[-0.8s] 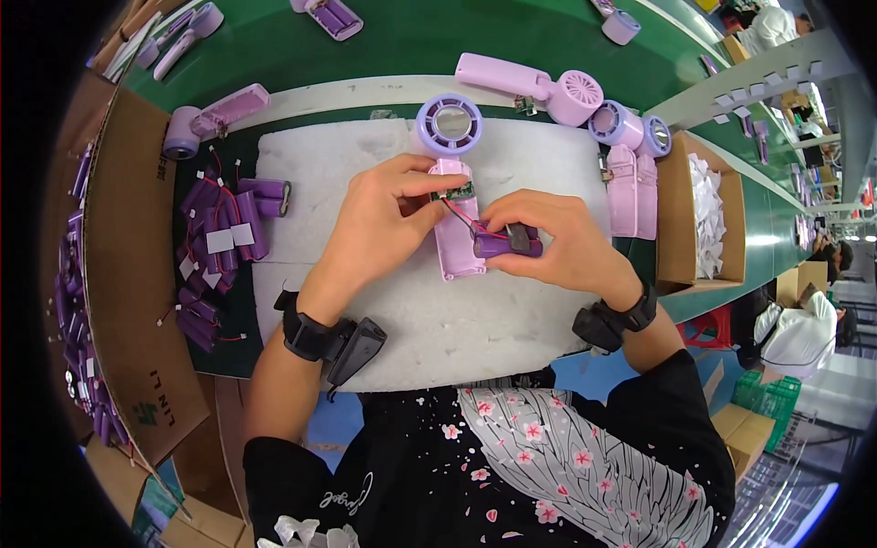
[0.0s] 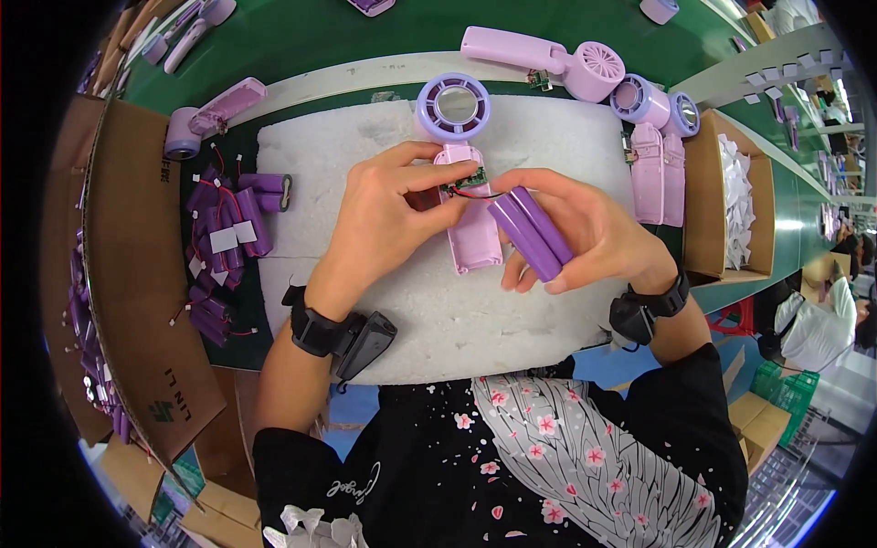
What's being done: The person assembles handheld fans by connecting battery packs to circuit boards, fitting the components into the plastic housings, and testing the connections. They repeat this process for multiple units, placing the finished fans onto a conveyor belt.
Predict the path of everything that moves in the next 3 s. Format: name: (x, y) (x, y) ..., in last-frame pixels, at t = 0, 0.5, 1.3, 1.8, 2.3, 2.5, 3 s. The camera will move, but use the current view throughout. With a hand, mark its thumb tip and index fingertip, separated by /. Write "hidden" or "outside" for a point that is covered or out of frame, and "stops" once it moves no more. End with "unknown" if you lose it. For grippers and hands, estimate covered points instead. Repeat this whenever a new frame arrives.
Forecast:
purple battery pack: (530, 233) (510, 250) (489, 236) (490, 231) (492, 225) (489, 224) (480, 215)
left hand: (452, 203)/(470, 165) (456, 198)/(473, 163) (458, 196)/(477, 168) (455, 196)/(479, 166) (463, 195)/(479, 160) (473, 223)/(482, 169) (466, 217)/(468, 160)
right hand: (551, 297)/(487, 189) (524, 301)/(491, 206) (506, 277)/(495, 227) (504, 272)/(514, 246) (507, 265)/(525, 237) (500, 266)/(504, 208) (484, 250)/(470, 169)

